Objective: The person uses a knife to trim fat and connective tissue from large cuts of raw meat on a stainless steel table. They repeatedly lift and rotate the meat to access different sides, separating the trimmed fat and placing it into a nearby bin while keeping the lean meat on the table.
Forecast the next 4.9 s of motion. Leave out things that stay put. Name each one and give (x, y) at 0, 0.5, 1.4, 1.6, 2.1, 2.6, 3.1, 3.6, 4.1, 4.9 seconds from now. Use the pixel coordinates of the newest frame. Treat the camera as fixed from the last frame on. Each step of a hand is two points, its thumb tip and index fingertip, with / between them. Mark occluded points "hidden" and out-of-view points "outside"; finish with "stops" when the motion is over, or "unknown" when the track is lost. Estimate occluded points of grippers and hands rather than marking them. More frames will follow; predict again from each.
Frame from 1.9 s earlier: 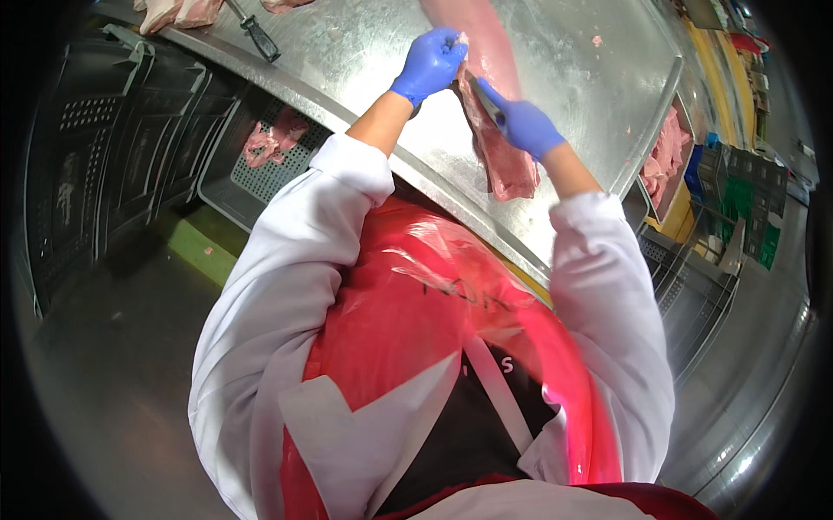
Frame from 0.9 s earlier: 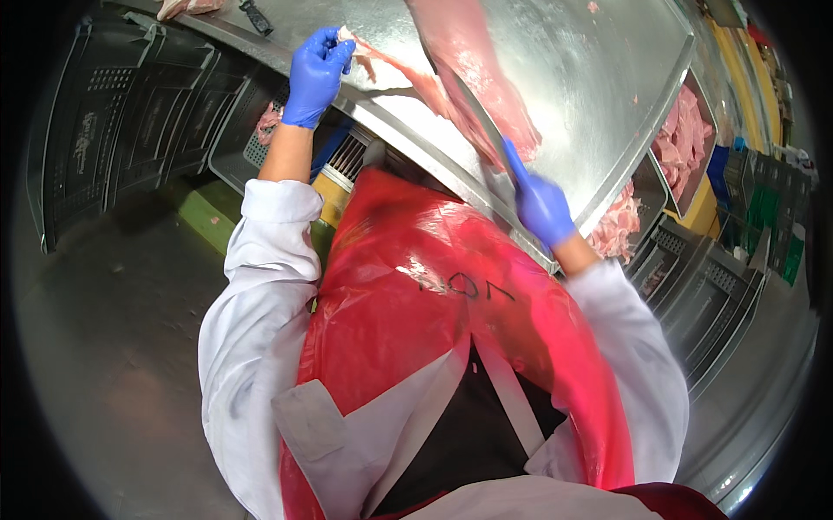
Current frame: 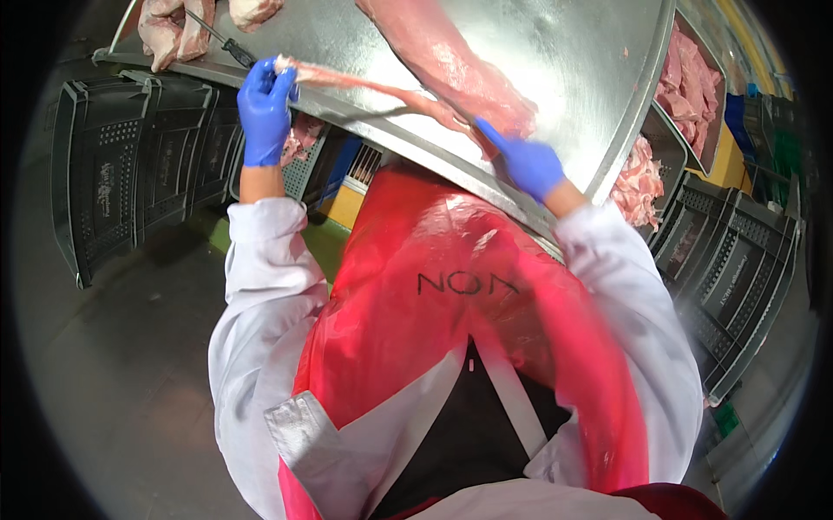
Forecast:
large black-handled knife: (471, 126) (569, 162) (551, 236) (554, 237) (614, 208) (616, 146) (578, 83) (555, 72) (542, 52) (470, 42)
long pork loin: (445, 62) (445, 62) (522, 36) (525, 20) (526, 23) (515, 21) (507, 19) (485, 15) stops
thin strip of meat trimming: (384, 90) (245, 141) hidden hidden hidden hidden hidden hidden hidden hidden
long strip of fat and meat: hidden hidden hidden hidden hidden hidden (594, 65) (615, 70) (589, 55) (567, 40)
left hand: (291, 70)/(289, 62) (196, 140)/(186, 130) (520, 13)/(527, 4) (535, 45)/(546, 17) (589, 73)/(595, 67) (574, 61)/(561, 54) (597, 74)/(580, 60) (617, 81)/(605, 65) (630, 82)/(620, 65) (660, 91)/(649, 70)
right hand: (499, 156)/(480, 118) (584, 208)/(586, 171) (512, 253)/(549, 252) (517, 253)/(551, 253) (580, 229)/(615, 226) (597, 157)/(628, 148) (563, 109)/(584, 86) (528, 117)/(527, 109) (523, 72)/(527, 63) (451, 60)/(479, 33)

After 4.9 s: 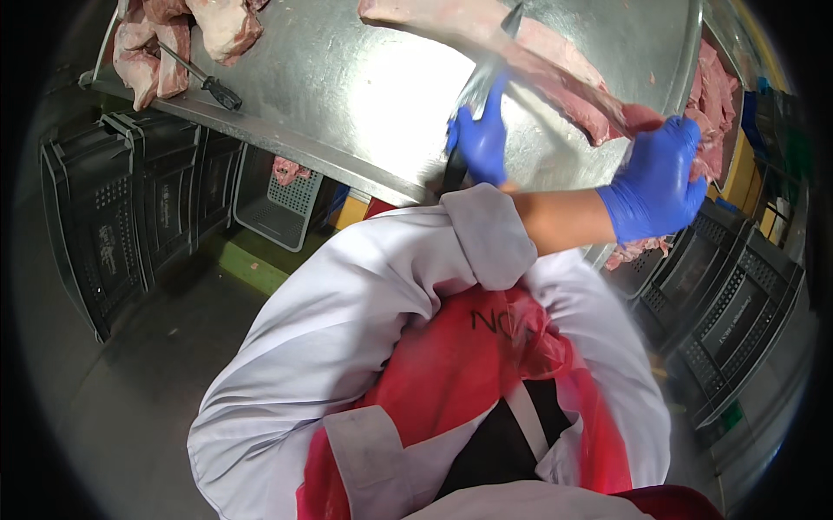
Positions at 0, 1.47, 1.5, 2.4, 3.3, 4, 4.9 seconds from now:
large black-handled knife: (482, 81) (357, 44) (346, 55) (481, 164) (588, 178) (635, 317) (620, 137)
long strip of fat and meat: (601, 101) (567, 53) (578, 52) (480, 94) (540, 146) (649, 202) hidden
left hand: (696, 182)/(689, 155) (738, 326)/(755, 283) (739, 320)/(756, 278) (380, 132)/(374, 112) (248, 150)/(240, 139) (638, 204)/(634, 187) (600, 104)/(602, 93)
right hand: (461, 104)/(493, 68) (346, 66)/(383, 33) (335, 78)/(372, 42) (507, 210)/(506, 165) (570, 210)/(603, 183) (611, 314)/(636, 322) (608, 140)/(644, 137)

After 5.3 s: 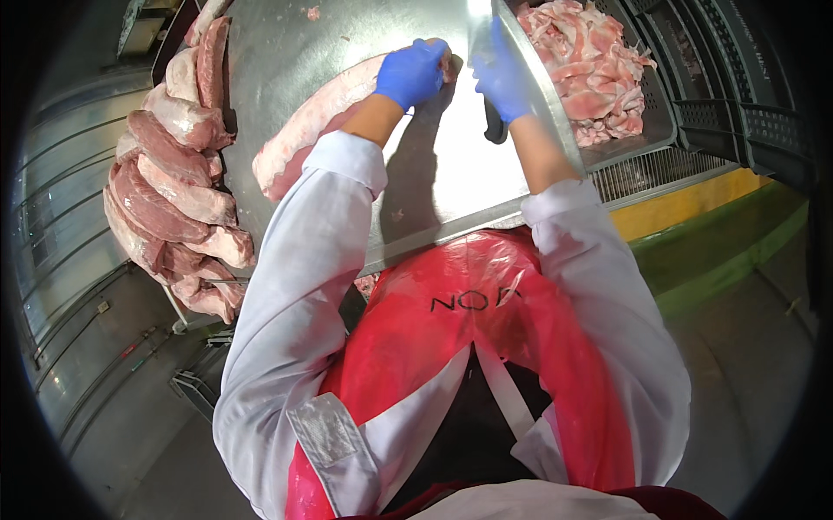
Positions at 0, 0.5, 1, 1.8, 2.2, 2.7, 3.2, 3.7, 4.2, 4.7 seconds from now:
large black-handled knife: (480, 39) (449, 93) (437, 114) (391, 98) (381, 133) (345, 98) (333, 173) (301, 171) (282, 188) (271, 225)
wide strip of pale fat: hidden hidden hidden (421, 49) (416, 58) (417, 50) (389, 68) (366, 72) (316, 88) (252, 89)
left hand: (440, 69)/(431, 58) (414, 47)/(409, 35) (442, 41)/(432, 41) (413, 47)/(413, 45) (392, 52)/(389, 48) (374, 66)/(368, 63) (313, 97)/(303, 96) (231, 164)/(219, 170) (124, 239)/(113, 242) unknown
right hand: (476, 59)/(499, 19) (455, 117)/(461, 73) (422, 113)/(427, 88) (381, 110)/(389, 93) (373, 133)/(375, 122) (359, 143)/(361, 114) (342, 196)/(337, 161) (305, 186)/(306, 169) (283, 207)/(281, 184) (290, 238)/(279, 211)

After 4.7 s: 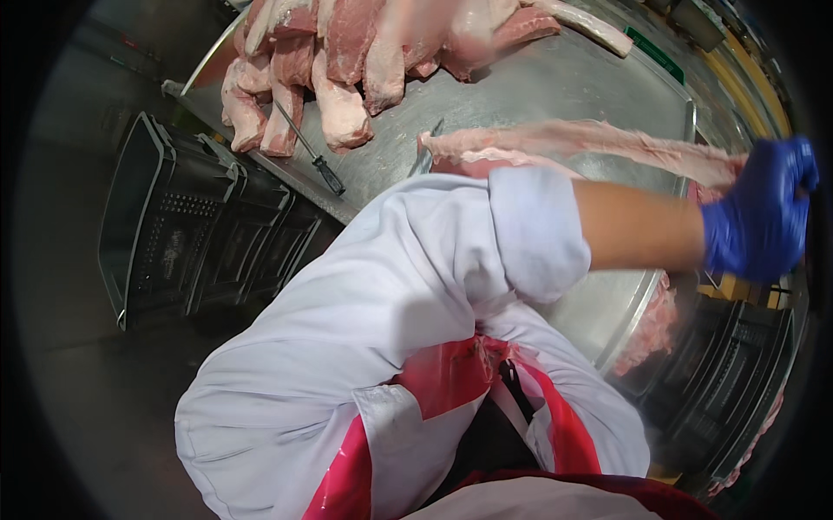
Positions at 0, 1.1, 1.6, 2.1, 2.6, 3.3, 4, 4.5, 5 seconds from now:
large black-handled knife: (422, 161) (525, 287) (528, 293) (671, 282) (710, 312) (586, 223) (597, 214) (570, 207) (545, 238)
long pork loin: (521, 161) (521, 161) (521, 161) (531, 173) (528, 180) (513, 191) (513, 209) (506, 204) (506, 204)
wide strip of pale fat: (599, 138) (563, 282) (585, 292) (598, 273) (654, 302) hidden hidden hidden hidden
long strip of silverskin: hidden hidden hidden hidden hidden hidden (568, 182) (560, 186) (542, 180)
small meat scrap: hidden (485, 249) (414, 174) hidden hidden hidden hidden hidden hidden
left hand: (796, 224)/(803, 222) (468, 251)/(467, 249) (410, 189)/(405, 176) (524, 181)/(526, 160) (586, 180)/(583, 175) (486, 153)/(480, 150) (569, 190)/(566, 186) (568, 181)/(566, 180) (567, 164)/(562, 164)
right hand: (422, 189)/(437, 163) (532, 307)/(530, 280) (540, 321)/(538, 290) (666, 279)/(686, 280) (696, 317)/(720, 315) (583, 230)/(598, 212) (591, 224)/(611, 208) (571, 224)/(575, 195) (546, 255)/(554, 223)

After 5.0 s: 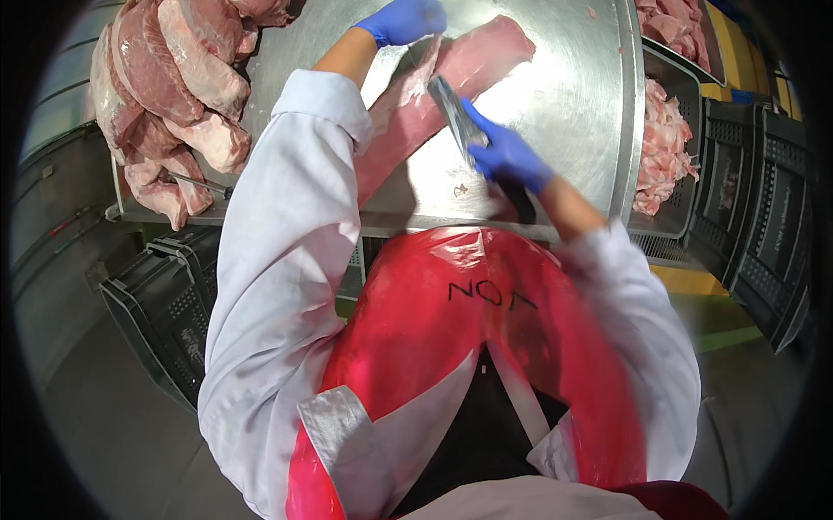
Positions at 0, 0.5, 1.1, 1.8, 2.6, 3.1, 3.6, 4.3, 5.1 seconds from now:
large black-handled knife: (461, 125) (430, 106) (407, 141) (376, 137) (353, 179) (325, 194) (324, 190) (441, 22) (406, 178)
long pork loin: (423, 101) (423, 101) (423, 101) (423, 101) (423, 101) (423, 101) (423, 101) (429, 120) (406, 118)
long strip of silverskin: (424, 60) (431, 61) (381, 85) (326, 124) (260, 215) (213, 287) (194, 323) hidden hidden
left hand: (441, 25)/(436, 28) (468, 21)/(463, 25) (420, 2)/(417, 8) outside/(310, 4) (134, 122)/(136, 111) unknown
right hand: (472, 145)/(463, 101) (425, 110)/(437, 72) (407, 155)/(415, 111) (387, 165)/(383, 119) (369, 195)/(359, 158) (344, 204)/(332, 169) (344, 201)/(325, 166) (440, 46)/(455, 7) (416, 194)/(403, 152)

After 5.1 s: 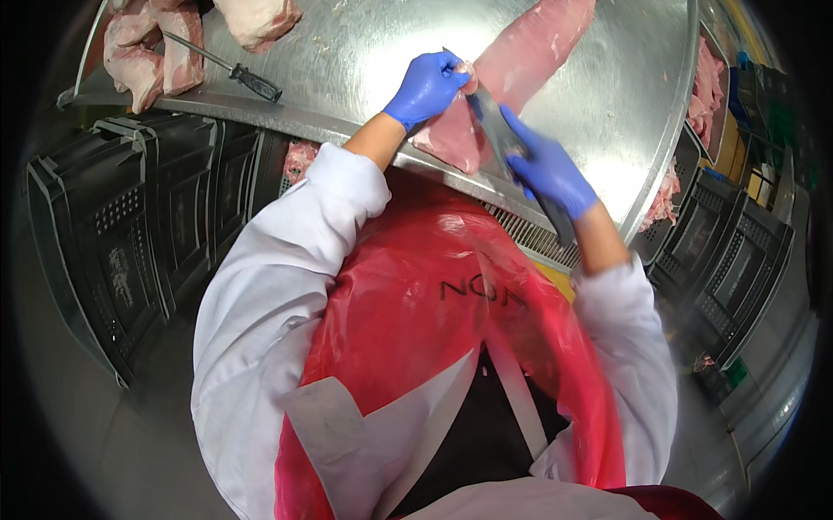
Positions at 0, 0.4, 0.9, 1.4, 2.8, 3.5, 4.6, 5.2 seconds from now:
large black-handled knife: (497, 130) (461, 140) (376, 150) (585, 36) (609, 236) (529, 47) (450, 24) (593, 135)
long pork loin: (508, 75) (508, 75) (508, 75) (502, 71) (480, 33) (478, 22) (452, 15) (637, 47)
short strip of meat trimming: (466, 78) (431, 74) (264, 204) hidden hidden hidden hidden hidden
cut half of pork loin: hidden hidden hidden hidden hidden hidden (396, 77) (729, 47)
left hand: (471, 75)/(469, 80) (429, 66)/(433, 61) (236, 207)/(232, 193) (484, 100)/(477, 56) (464, 174)/(478, 167) (456, 78)/(444, 24) (392, 65)/(397, 64) unknown
right hand: (507, 149)/(501, 104) (472, 157)/(458, 112) (423, 178)/(393, 139) (578, 45)/(591, 16) (593, 270)/(616, 249) (539, 54)/(551, 16) (474, 59)/(461, 13) (593, 168)/(604, 136)

